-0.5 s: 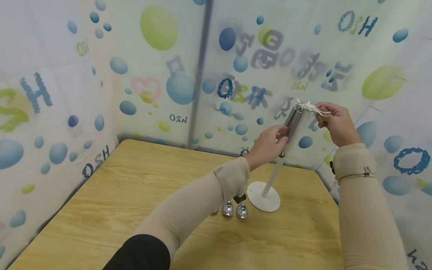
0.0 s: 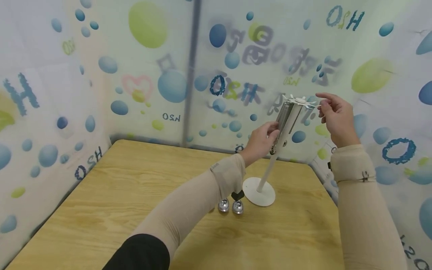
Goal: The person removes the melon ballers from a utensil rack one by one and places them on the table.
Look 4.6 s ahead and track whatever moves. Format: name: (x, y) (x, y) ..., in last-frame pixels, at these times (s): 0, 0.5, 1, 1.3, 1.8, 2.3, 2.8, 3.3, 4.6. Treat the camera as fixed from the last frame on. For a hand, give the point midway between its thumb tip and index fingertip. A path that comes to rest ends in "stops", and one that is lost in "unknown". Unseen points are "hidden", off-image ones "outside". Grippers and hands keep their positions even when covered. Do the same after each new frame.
steel melon baller: (280, 122) (281, 123) (277, 121) (276, 121) (276, 122) (263, 133) (233, 140) (212, 148) (194, 184)
left hand: (276, 126) (278, 126) (278, 126) (279, 128) (283, 125) (267, 127) (237, 133) (218, 140) (198, 175)
right hand: (315, 97) (312, 103) (311, 103) (311, 103) stops

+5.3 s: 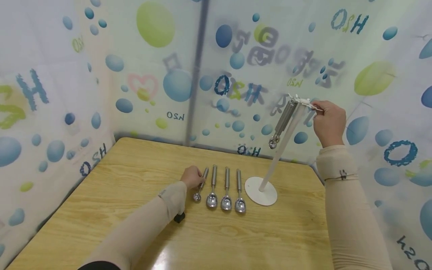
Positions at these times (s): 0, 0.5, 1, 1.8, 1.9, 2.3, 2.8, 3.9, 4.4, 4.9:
steel melon baller: hidden hidden hidden hidden hidden (284, 120) (284, 119) (284, 122) (282, 126) (262, 135)
left hand: (200, 181) (198, 183) (197, 177) (261, 134) (268, 132) (280, 129) (288, 127) (287, 124) (284, 124) (263, 130)
right hand: (315, 107) (315, 106) (315, 106) (309, 103) (307, 102) (302, 101) (303, 100) (321, 111) stops

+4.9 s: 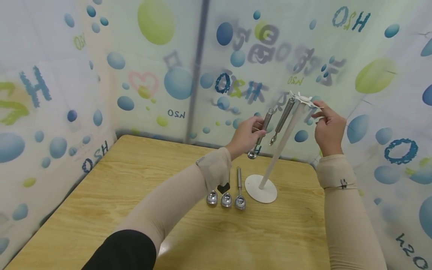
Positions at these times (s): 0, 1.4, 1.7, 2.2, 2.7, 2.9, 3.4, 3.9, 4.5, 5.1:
steel melon baller: (262, 133) (198, 165) (192, 174) (190, 177) (192, 178) (192, 178) (193, 178) (198, 162) stops
left hand: (263, 128) (194, 156) (189, 164) (187, 169) (189, 175) (188, 175) (189, 165) (211, 155) (246, 141) (266, 124)
right hand: (317, 108) (315, 108) (315, 108) (316, 108) (315, 107) (315, 108) (315, 107) (311, 107) (309, 105) (300, 100)

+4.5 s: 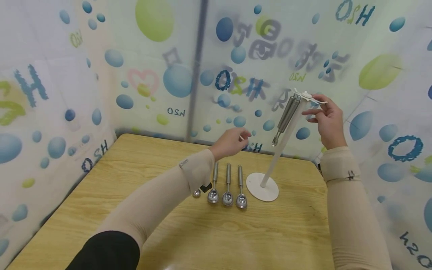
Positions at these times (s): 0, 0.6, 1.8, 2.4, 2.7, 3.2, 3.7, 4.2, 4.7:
steel melon baller: (283, 120) (283, 120) (287, 126) (286, 126) (286, 125) (275, 126) (252, 127) (230, 131) (207, 138)
left hand: (247, 139) (267, 122) (288, 123) (287, 123) (286, 121) (274, 121) (252, 120) (229, 123) (205, 131)
right hand: (311, 103) (302, 97) (308, 95) (316, 102) stops

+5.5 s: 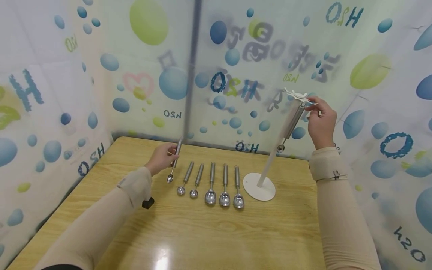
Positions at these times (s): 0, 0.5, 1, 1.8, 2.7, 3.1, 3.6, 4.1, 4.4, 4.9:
steel melon baller: (175, 160) (172, 169) (171, 173) (171, 174) (175, 175) stops
left hand: (175, 152) (172, 161) (172, 168) (172, 169) (174, 165) (193, 151) (250, 139) (278, 128) (286, 127) (291, 129)

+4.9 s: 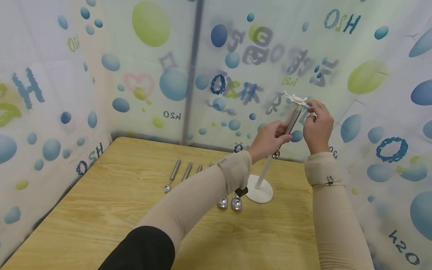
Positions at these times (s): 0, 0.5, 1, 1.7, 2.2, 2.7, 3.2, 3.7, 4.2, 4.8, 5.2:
steel melon baller: (288, 131) (289, 131) (279, 133) (256, 139) (239, 144) (223, 149) (211, 151) (196, 153) (175, 157) (165, 164) (160, 171)
left hand: (289, 131) (289, 129) (280, 130) (256, 137) (241, 139) (225, 141) (212, 144) (196, 146) (175, 149) (165, 156) (160, 162)

